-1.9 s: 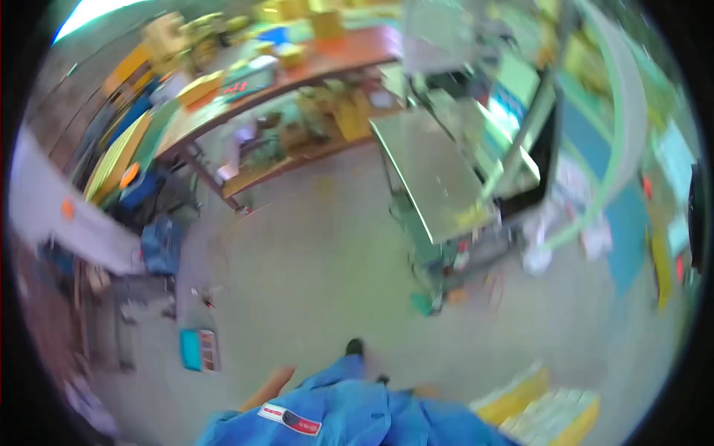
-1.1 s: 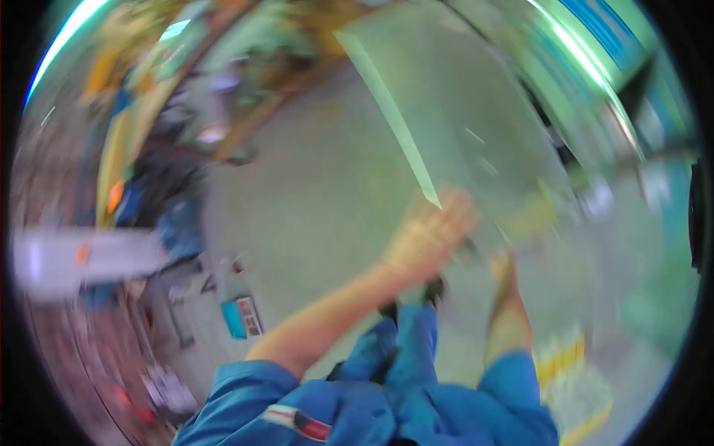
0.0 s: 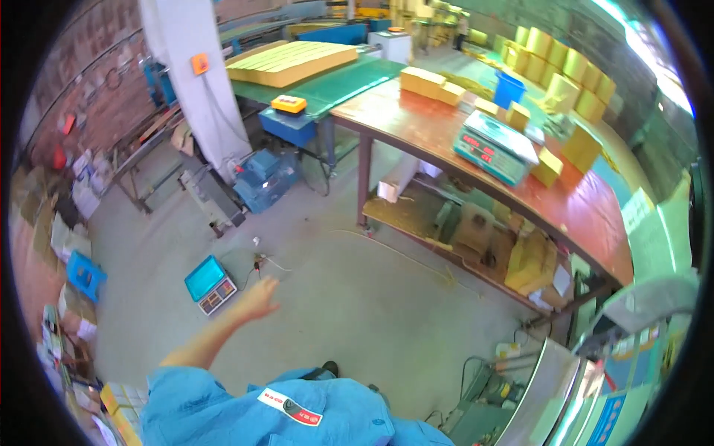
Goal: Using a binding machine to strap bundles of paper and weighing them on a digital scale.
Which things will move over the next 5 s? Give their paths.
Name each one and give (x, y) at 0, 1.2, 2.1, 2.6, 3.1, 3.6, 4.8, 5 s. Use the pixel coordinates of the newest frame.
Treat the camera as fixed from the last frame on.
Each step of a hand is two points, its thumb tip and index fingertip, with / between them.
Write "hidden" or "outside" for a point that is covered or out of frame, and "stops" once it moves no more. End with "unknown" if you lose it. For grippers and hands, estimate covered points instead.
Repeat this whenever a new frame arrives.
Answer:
thick stack of yellow paper: (414, 80) (414, 80) (414, 80) (414, 80) (414, 80) (414, 80) (408, 92) (403, 102)
left hand: (279, 306)/(277, 281) (297, 117)/(298, 106) (282, 120)/(286, 110) (276, 122)/(278, 116) (277, 125)/(279, 117) (281, 126)/(282, 118) (414, 86)/(414, 86) (405, 98)/(408, 95)
right hand: (401, 420)/(399, 418) (379, 165)/(375, 164) (410, 127)/(408, 125) (408, 128)/(407, 124) (408, 128)/(406, 124) (409, 129)/(407, 125) (410, 128)/(409, 124) (388, 140)/(383, 139)

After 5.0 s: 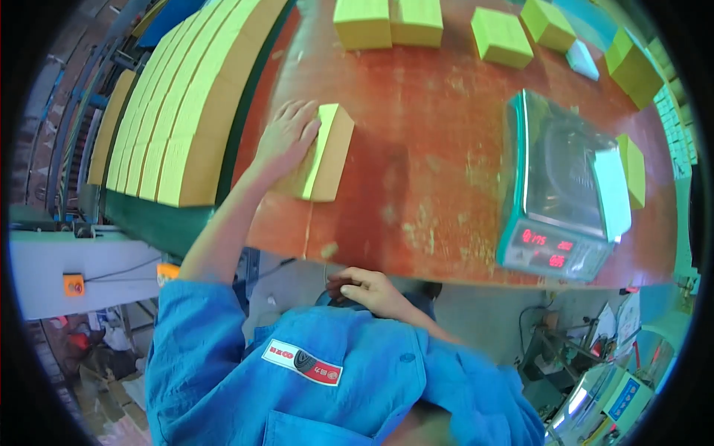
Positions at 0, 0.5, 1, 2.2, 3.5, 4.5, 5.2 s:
thick stack of yellow paper: (316, 153) (378, 291) (593, 160) (582, 132) (571, 141) stops
white paper sheet: (611, 193) (611, 193) (611, 193) hidden (597, 313) hidden hidden
left hand: (311, 126)/(311, 105) (347, 281)/(362, 250) (568, 146)/(583, 137) (558, 168)/(562, 163) (574, 283)/(594, 270) (566, 237)/(575, 219) (379, 19)/(354, 3)
right hand: (346, 284)/(334, 275) (416, 340)/(416, 287) (599, 212)/(628, 161) (604, 184)/(616, 135) (591, 325)/(590, 324) (577, 267)/(575, 263) (462, 328)/(462, 325)

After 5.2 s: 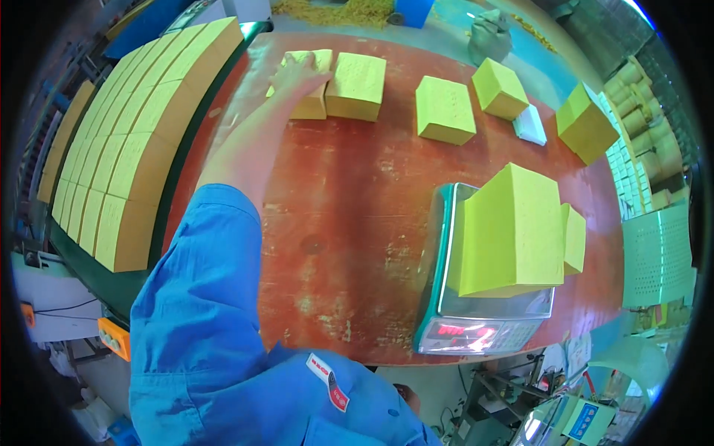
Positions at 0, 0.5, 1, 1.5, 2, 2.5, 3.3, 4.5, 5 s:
thick stack of yellow paper: (305, 86) (302, 273) (294, 336) (317, 364) (586, 243) (567, 213) (547, 212) (552, 233) (552, 233)
left hand: (329, 78)/(309, 57) (295, 302)/(312, 259) (259, 368)/(278, 343) (294, 380)/(285, 347) (591, 210)/(560, 183) (577, 182)/(536, 158) (499, 177)/(493, 169) (259, 319)/(250, 297) (332, 218)/(331, 208)
right hand: (394, 390)/(395, 386) (371, 371)/(367, 350) (308, 340)/(314, 317) (357, 369)/(361, 339) (605, 229)/(576, 224) (573, 196)/(553, 196) (560, 214)/(537, 188) (556, 319)/(548, 313) (542, 318)/(539, 312)

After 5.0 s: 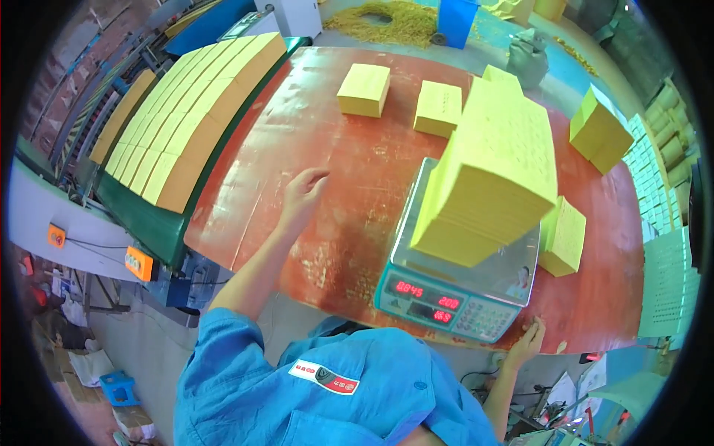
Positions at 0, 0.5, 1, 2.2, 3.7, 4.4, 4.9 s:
thin sheaf of yellow paper: hidden (364, 80) (364, 80) (333, 128) (544, 108) (522, 133) hidden
left hand: (326, 179)/(328, 173) (420, 116)/(419, 114) (401, 118)/(402, 109) (310, 126)/(313, 118) (490, 76)/(485, 95) (480, 103)/(468, 120) (236, 230)/(242, 232)
right hand: (536, 325)/(534, 318) (538, 331)/(540, 327) (535, 331)/(538, 328) (549, 330)/(547, 321) (567, 132)/(564, 111) (543, 146)/(556, 125) (555, 320)/(559, 310)

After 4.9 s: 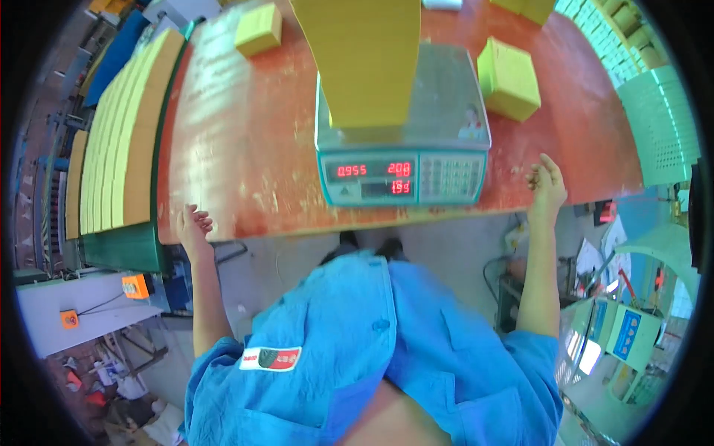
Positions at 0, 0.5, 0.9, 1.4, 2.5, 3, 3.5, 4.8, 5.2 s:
thin sheaf of yellow paper: hidden hidden hidden (252, 23) (224, 54) (292, 221) outside outside hidden
left hand: (188, 205)/(196, 205) (210, 224)/(220, 223) (213, 194)/(221, 195) (254, 44)/(254, 36) (211, 68)/(210, 63) (319, 275)/(303, 261) outside (232, 39)/(243, 48) (164, 93)/(181, 95)
right hand: (539, 166)/(540, 154) (527, 181)/(525, 170) (524, 176)/(521, 166) (536, 190)/(534, 182) (524, 188)/(517, 181) (318, 207)/(300, 202) outside outside (472, 19)/(467, 11)

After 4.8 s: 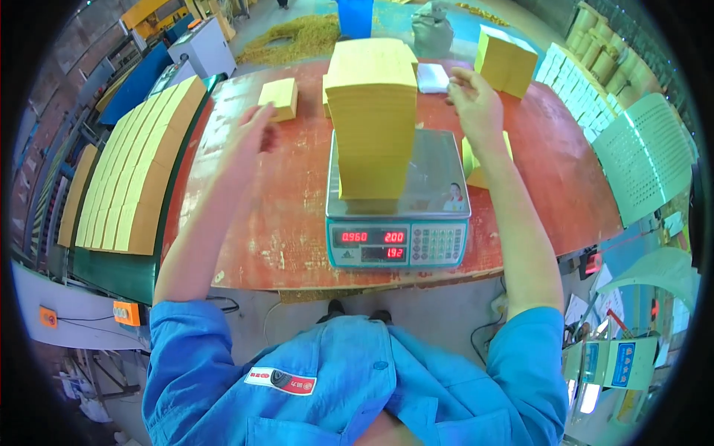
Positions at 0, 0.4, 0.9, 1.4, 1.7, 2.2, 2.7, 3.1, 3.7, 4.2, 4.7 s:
thick stack of yellow paper: (373, 176) (373, 176) (373, 176) (348, 192) (355, 184) (413, 210) (553, 214) (545, 224) (557, 202) (551, 205) (580, 188)
thick stack of yellow paper: (371, 111) (371, 111) (371, 111) (346, 117) (346, 123) (377, 142) (531, 201) (533, 207) (542, 184) (530, 191) (578, 163)
thin sheaf of yellow paper: (371, 62) hidden hidden hidden hidden hidden hidden hidden hidden hidden (563, 155)
left hand: (271, 105)/(277, 115) (202, 137)/(214, 144) (239, 94)/(254, 102) (338, 72)/(345, 89) (320, 76)/(332, 92) (308, 122)/(335, 126) (493, 204)/(497, 209) (488, 205)/(480, 194) (495, 201)/(493, 196) (487, 207)/(485, 197) (579, 147)/(576, 141)
right hand: (449, 85)/(453, 73) (459, 106)/(455, 98) (430, 108)/(424, 104) (396, 135)/(387, 133) (378, 225)/(369, 218) (435, 240)/(421, 231) (576, 236)/(577, 241) (583, 230)/(577, 233) (591, 226)/(588, 207) (573, 234)/(584, 215) (579, 183)/(566, 175)

